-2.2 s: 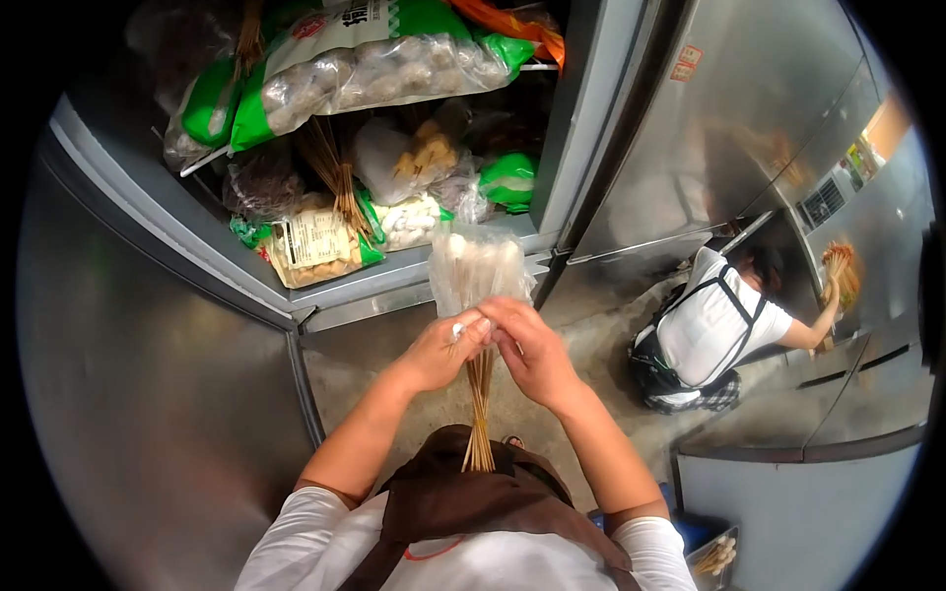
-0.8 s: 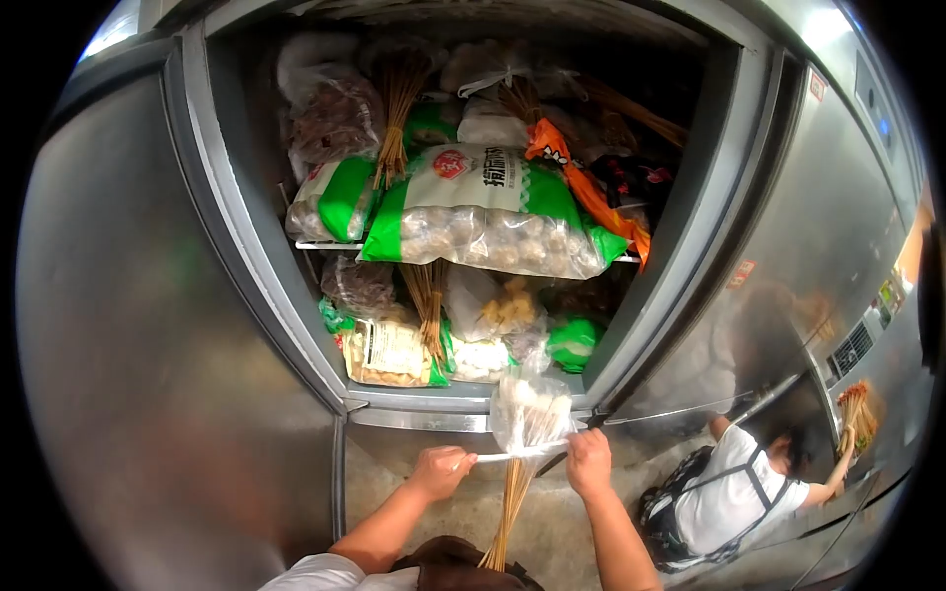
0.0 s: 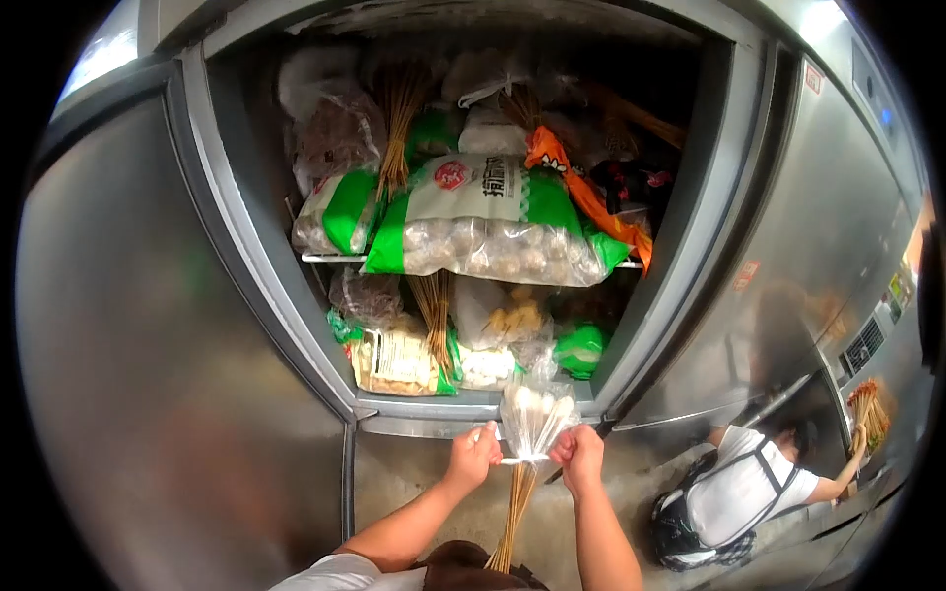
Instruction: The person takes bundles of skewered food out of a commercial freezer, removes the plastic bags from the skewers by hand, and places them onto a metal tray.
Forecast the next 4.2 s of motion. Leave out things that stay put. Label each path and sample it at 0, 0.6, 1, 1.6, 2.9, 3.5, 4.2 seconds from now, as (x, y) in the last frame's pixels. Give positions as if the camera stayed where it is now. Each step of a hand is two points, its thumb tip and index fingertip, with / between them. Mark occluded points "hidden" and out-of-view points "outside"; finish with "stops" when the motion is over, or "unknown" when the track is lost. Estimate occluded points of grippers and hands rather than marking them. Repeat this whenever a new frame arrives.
bagged bundle of white ball skewers: (529, 451) (542, 443) (539, 444) (542, 448) (546, 446) (548, 437) (541, 444)
left hand: (494, 427)/(494, 450) (538, 460)/(543, 454) (532, 464)/(541, 459) (534, 460)/(540, 455) (538, 461)/(538, 456) (532, 438)/(531, 433) (522, 471)/(523, 473)
right hand: (572, 430)/(573, 441) (552, 455)/(555, 437) (553, 455)/(550, 445) (577, 459)/(572, 466) (571, 480)/(567, 481) (543, 440)/(541, 433) (545, 482)/(563, 461)

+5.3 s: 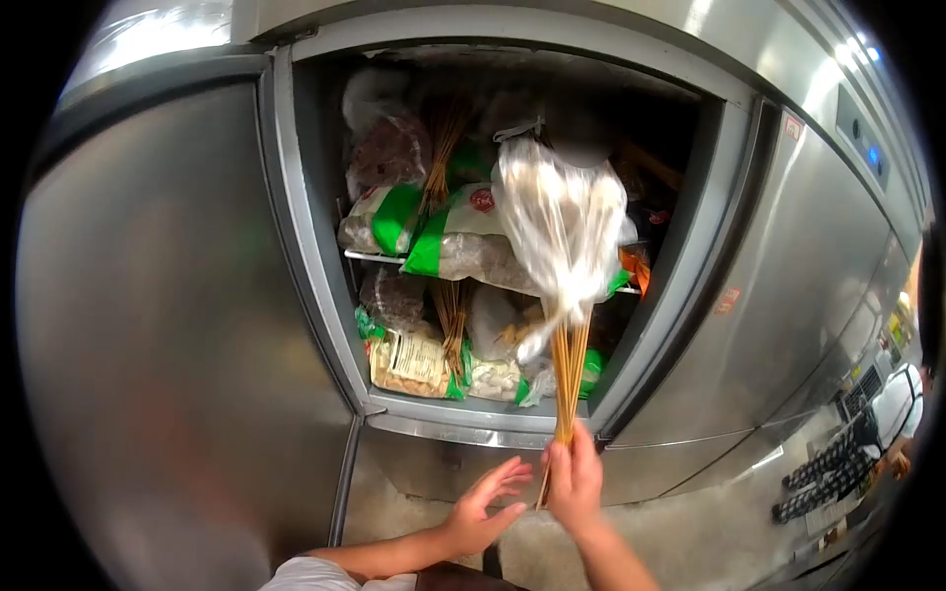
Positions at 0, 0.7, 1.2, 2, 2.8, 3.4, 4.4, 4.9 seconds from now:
bagged bundle of white ball skewers: (568, 288) (503, 125) (509, 202) stops
bundle of brownish meatball skewers: (445, 140) (445, 140) (442, 141) (460, 133) (473, 216) (466, 395) (496, 428) (486, 450)
clear plastic bag: hidden hidden hidden (437, 89) (460, 120) (472, 316) (520, 349) (503, 387)
left hand: (522, 508)/(515, 456) (396, 435)/(401, 414) (388, 424)/(394, 411) (386, 426)/(395, 412) (414, 439)/(418, 407) (491, 484)/(477, 445) (463, 501)/(519, 501) (483, 496)/(503, 489)
right hand: (558, 445)/(565, 416) (512, 162)/(521, 150) (429, 154)/(440, 169) (443, 136)/(448, 146) (467, 341)/(492, 312) (452, 528)/(476, 496) (539, 415)/(546, 409) (513, 435)/(520, 430)

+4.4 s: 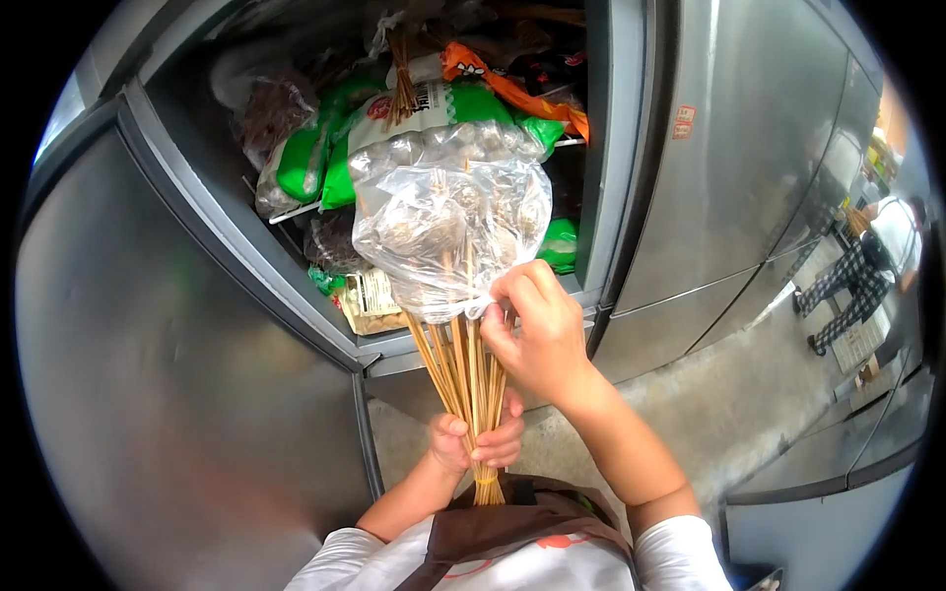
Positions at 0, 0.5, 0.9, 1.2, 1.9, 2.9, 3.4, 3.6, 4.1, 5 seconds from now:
bundle of brownish meatball skewers: (461, 332) (476, 359) (476, 369) (481, 379) (486, 380) (483, 378) stops
clear plastic bag: (452, 236) (471, 287) (471, 305) (470, 300) (478, 296) (478, 292) stops
left hand: (455, 426)/(518, 407) (491, 409)/(512, 395) (474, 389)/(465, 376) (467, 324)/(469, 315) (487, 336)/(486, 330) (485, 330)/(486, 324) (487, 326)/(485, 320) (484, 324)/(481, 318) (483, 326)/(478, 320) (486, 326)/(486, 319)
right hand: (500, 303)/(503, 294) (500, 334)/(504, 326) (496, 338)/(497, 328) (498, 339)/(501, 326) (500, 328)/(506, 321) (496, 332)/(501, 313) (497, 328)/(504, 306) stops

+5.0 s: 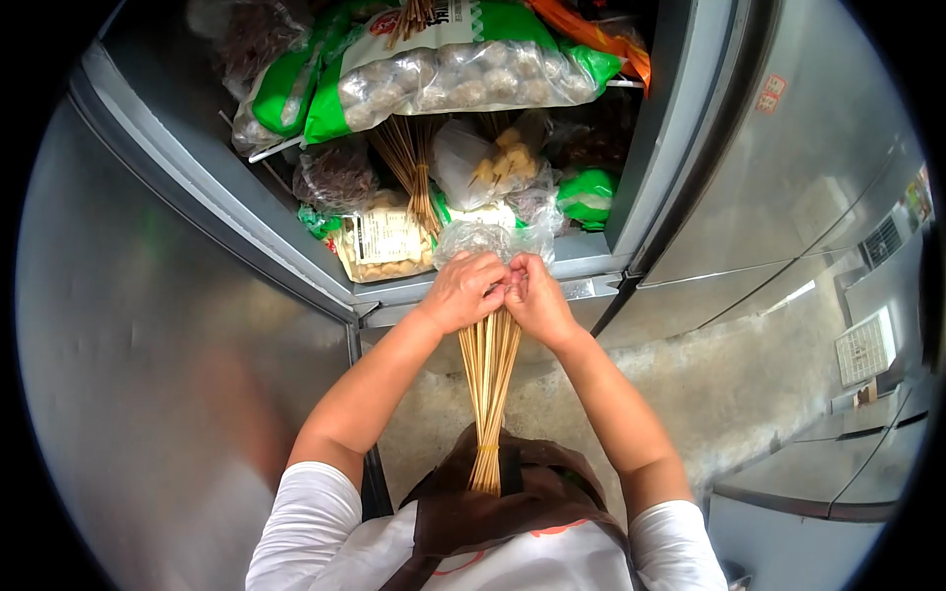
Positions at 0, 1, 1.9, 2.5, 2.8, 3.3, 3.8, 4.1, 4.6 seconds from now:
bundle of brownish meatball skewers: (489, 347) (489, 348) (490, 348) (489, 342) (488, 345) (514, 358) (547, 360) (558, 361) (565, 355)
clear plastic bag: (492, 242) (491, 244) (495, 247) (492, 260) (492, 261) (522, 264) (575, 254) (595, 255) (598, 251)
left hand: (501, 289)/(501, 281) (502, 292)/(500, 285) (500, 292)/(500, 285) (472, 298)/(442, 273) (495, 329)/(491, 320) (505, 345)/(507, 333) (533, 359)/(535, 337) (535, 364)/(542, 348) (556, 367)/(545, 348)
right hand: (510, 284)/(515, 264) (515, 289)/(509, 254) (517, 296)/(515, 285) (533, 301)/(543, 294) (501, 316)/(540, 295) (530, 341)/(532, 331) (546, 367)/(537, 347) (555, 373)/(556, 359) (549, 375)/(559, 353)

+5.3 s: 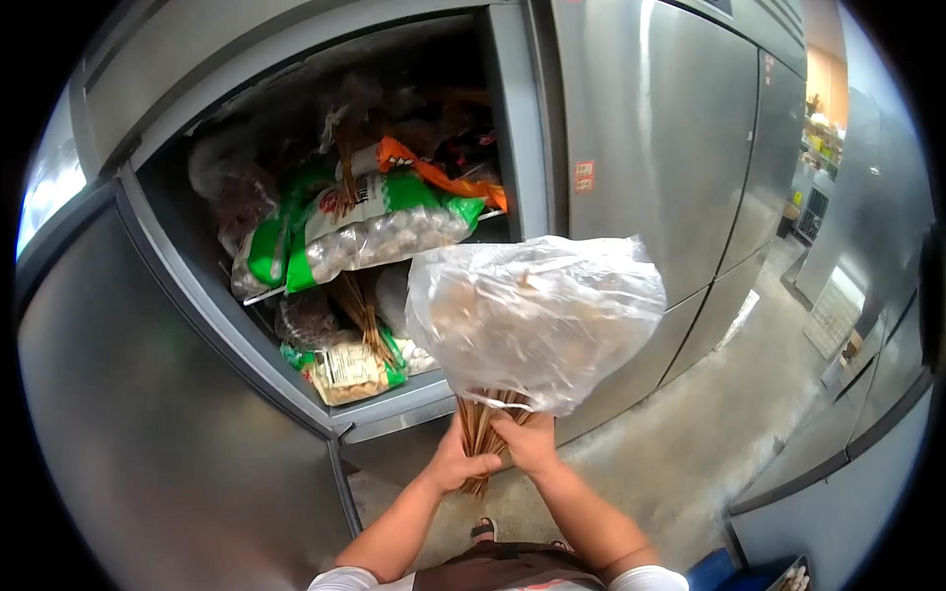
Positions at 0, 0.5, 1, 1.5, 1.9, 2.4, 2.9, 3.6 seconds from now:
bundle of brownish meatball skewers: (506, 381) (527, 382) (533, 438) (536, 443) (529, 464) (572, 465) (551, 531) (674, 528)
clear plastic bag: (532, 318) (566, 328) (614, 401) (665, 407) (662, 465) (690, 469) (656, 559) hidden
left hand: (499, 452)/(488, 404) (480, 447)/(469, 440) (462, 437)/(458, 437) (476, 456)/(473, 450) (488, 453)/(489, 451) (551, 467)/(554, 466) (521, 511)/(521, 507) (645, 579)/(637, 576)
right hand: (491, 413)/(492, 393) (675, 356)/(650, 324) (652, 369)/(646, 362) (735, 348)/(732, 351) (719, 435)/(711, 441) (659, 523)/(684, 497) (687, 569)/(689, 562) unknown

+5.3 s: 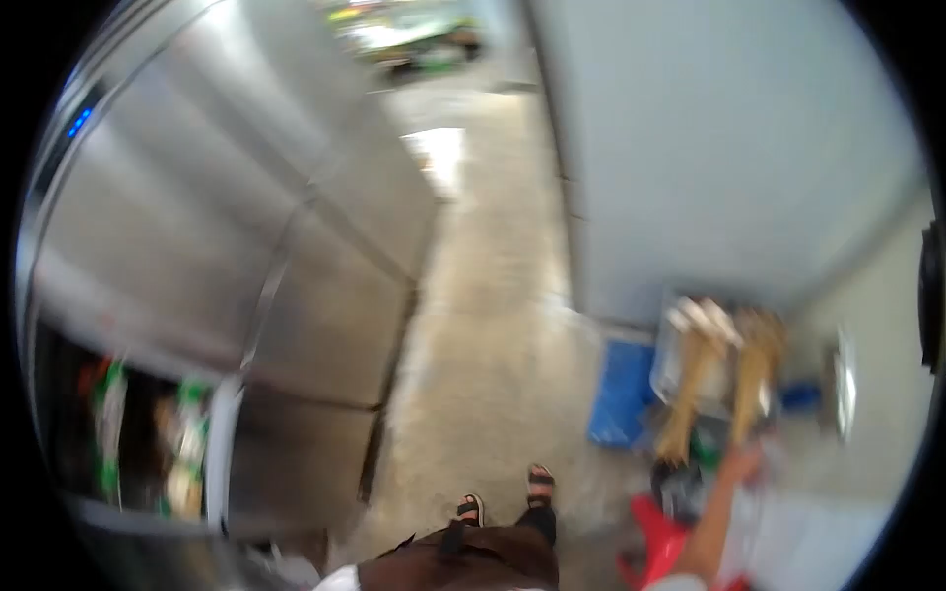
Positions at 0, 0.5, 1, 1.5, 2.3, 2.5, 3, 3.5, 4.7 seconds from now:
bagged skewer bundle with orange band: hidden hidden (86, 301) (83, 304) (82, 338) (84, 350) (131, 378) (589, 392) (669, 322)

